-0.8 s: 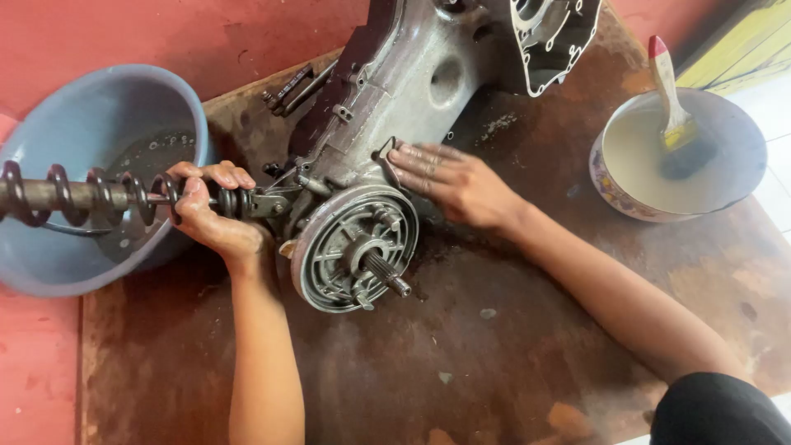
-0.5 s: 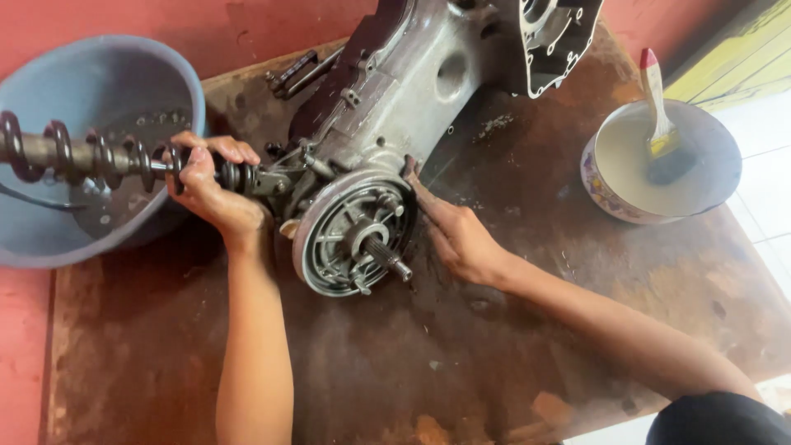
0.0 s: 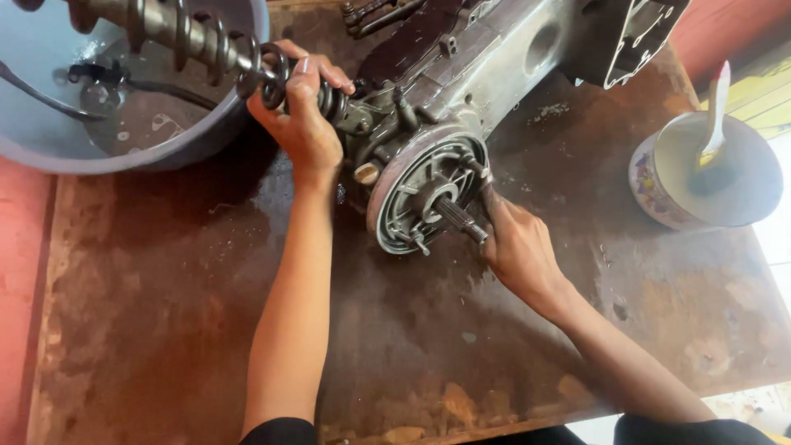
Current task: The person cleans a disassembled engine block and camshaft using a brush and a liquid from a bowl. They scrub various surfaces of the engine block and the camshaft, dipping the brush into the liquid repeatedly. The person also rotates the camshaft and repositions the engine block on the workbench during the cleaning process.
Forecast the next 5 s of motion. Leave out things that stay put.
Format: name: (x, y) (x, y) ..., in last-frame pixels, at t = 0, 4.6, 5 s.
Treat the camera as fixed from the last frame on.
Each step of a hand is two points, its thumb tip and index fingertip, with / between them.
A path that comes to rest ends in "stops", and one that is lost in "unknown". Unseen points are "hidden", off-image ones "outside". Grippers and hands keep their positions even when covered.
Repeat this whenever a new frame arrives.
small folded piece of sandpaper: (487, 180) (391, 149) (375, 171)
metal engine block with attached shock absorber: (482, 84) hidden (427, 83)
right hand: (492, 221)/(488, 170) (398, 207)/(375, 167) (401, 215)/(381, 187)

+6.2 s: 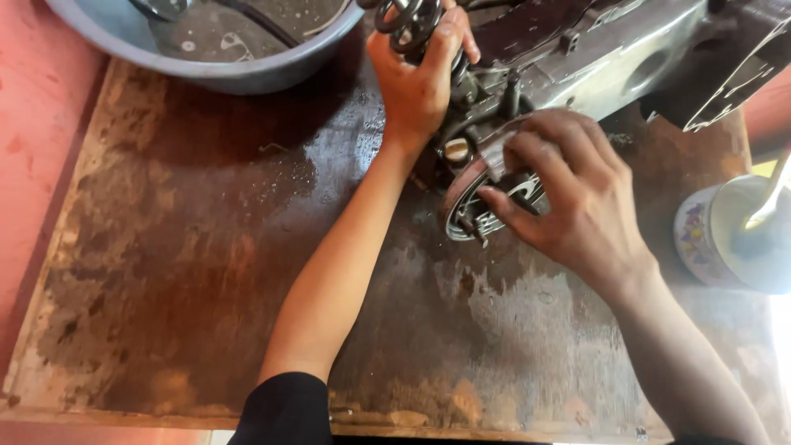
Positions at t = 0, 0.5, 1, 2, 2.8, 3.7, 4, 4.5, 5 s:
small folded piece of sandpaper: (501, 148) (516, 130) (572, 129) (544, 149) (582, 142) (611, 174) (613, 171) (609, 162) (661, 154)
metal engine block with attached shock absorber: (583, 77) (589, 78) (609, 83) (603, 86) (647, 85) (642, 101) stops
left hand: (454, 11)/(459, 18) (462, 13)/(467, 32) (466, 19)/(471, 38) (455, 16)/(457, 16) (472, 17)/(470, 14) (469, 25)/(467, 18) stops
right hand: (478, 203)/(496, 176) (486, 194)/(515, 150) (582, 163)/(571, 144) (582, 155)/(578, 128) (602, 162)/(604, 135) (615, 194)/(606, 180) (609, 205)/(607, 183) (594, 184)/(598, 147) (658, 168)/(684, 158)

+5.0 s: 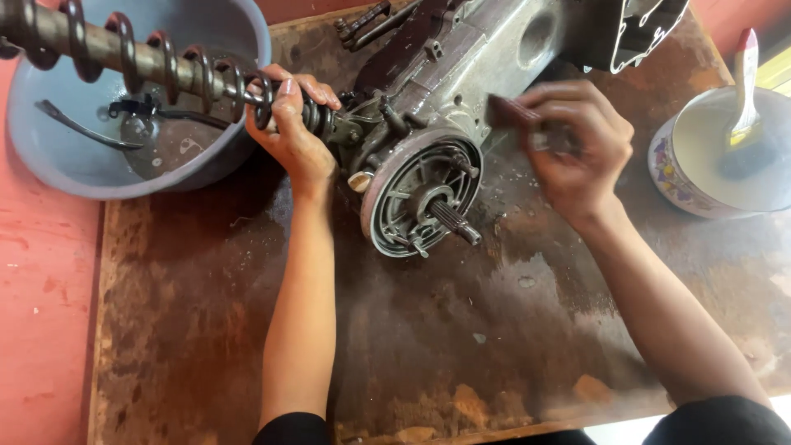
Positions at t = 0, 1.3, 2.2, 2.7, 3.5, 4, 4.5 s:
small folded piece of sandpaper: (510, 114) (480, 178) (468, 200) (475, 186) (444, 251) (475, 239) (478, 138)
metal engine block with attached shock absorber: (480, 69) (477, 65) (471, 75) (468, 80) (452, 88) (460, 81) (457, 80)
right hand: (520, 125)/(526, 111) (482, 177)/(478, 170) (477, 189)/(472, 187) (470, 198)/(465, 196) (455, 228)/(447, 239) (474, 218)/(466, 223) (483, 149)/(482, 141)

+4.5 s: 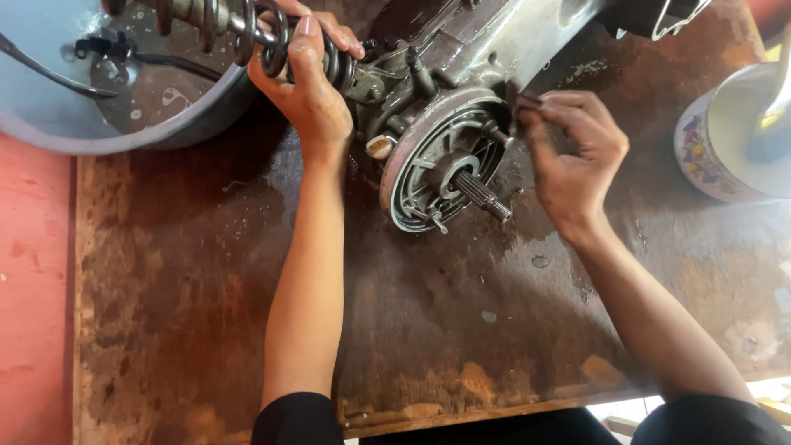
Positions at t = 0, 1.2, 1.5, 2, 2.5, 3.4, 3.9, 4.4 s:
small folded piece of sandpaper: (519, 104) hidden hidden (412, 99) (436, 92) (415, 58) (395, 70) (387, 63)
metal engine block with attached shock absorber: (509, 31) (520, 16) (515, 15) (498, 11) (492, 5) outside outside outside
right hand: (522, 117)/(523, 107) (416, 178)/(383, 169) (431, 164)/(396, 138) (413, 177)/(391, 148) (451, 103)/(455, 87) (415, 38)/(400, 20) (408, 71)/(376, 51) (403, 72)/(380, 52)

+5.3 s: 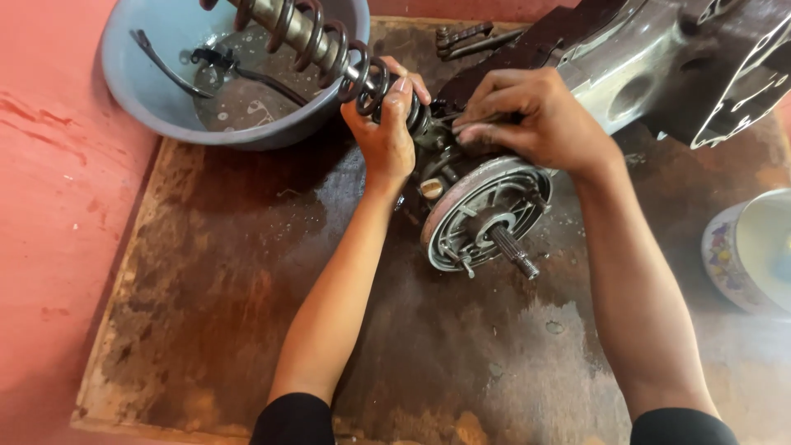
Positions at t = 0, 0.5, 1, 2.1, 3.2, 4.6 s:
small folded piece of sandpaper: (467, 133) (483, 133) (500, 135) (485, 118) (437, 160) (439, 132)
metal engine block with attached shock absorber: (578, 96) (584, 93) (598, 101) (583, 106) (628, 130) (627, 121)
left hand: (402, 85)/(400, 74) (399, 84)/(401, 77) (399, 92)/(400, 82) (398, 78)/(399, 70) (414, 163)/(416, 146) (443, 135)/(420, 102)
right hand: (466, 141)/(464, 122) (477, 137)/(468, 119) (490, 137)/(474, 121) (477, 105)/(471, 102) (564, 164)/(529, 131) (518, 213)/(529, 159)

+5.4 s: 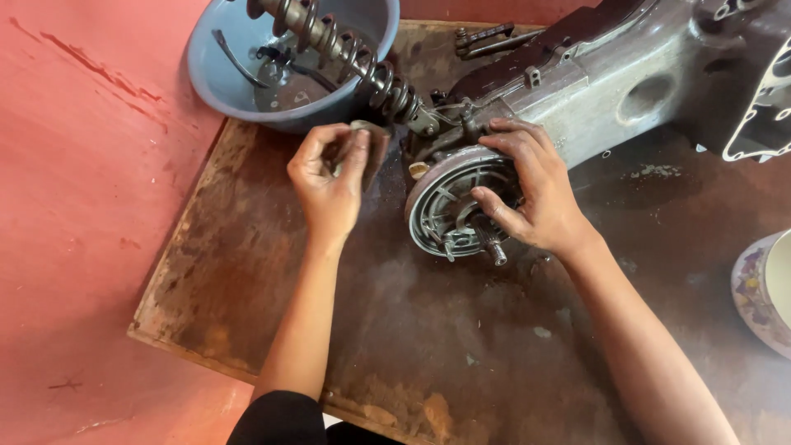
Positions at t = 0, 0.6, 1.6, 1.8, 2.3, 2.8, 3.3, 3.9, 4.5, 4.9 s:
small folded piece of sandpaper: (370, 148) (404, 161) (403, 156) (421, 143) (429, 148) (413, 148) (398, 147) (421, 152) (432, 132) (439, 121)
metal engine block with attached shock absorber: (578, 104) (578, 102) (540, 104) (536, 100) (538, 103) stops
left hand: (368, 137)/(358, 138) (409, 147)/(402, 145) (393, 152)/(386, 145) (409, 144)/(422, 130) (404, 170)/(436, 132) (372, 181)/(419, 139) (383, 166)/(396, 152) (393, 166)/(423, 138) (424, 143)/(415, 143) (437, 140)/(431, 138)
right hand: (475, 193)/(486, 140) (474, 195)/(486, 142) (462, 196)/(475, 144) stops

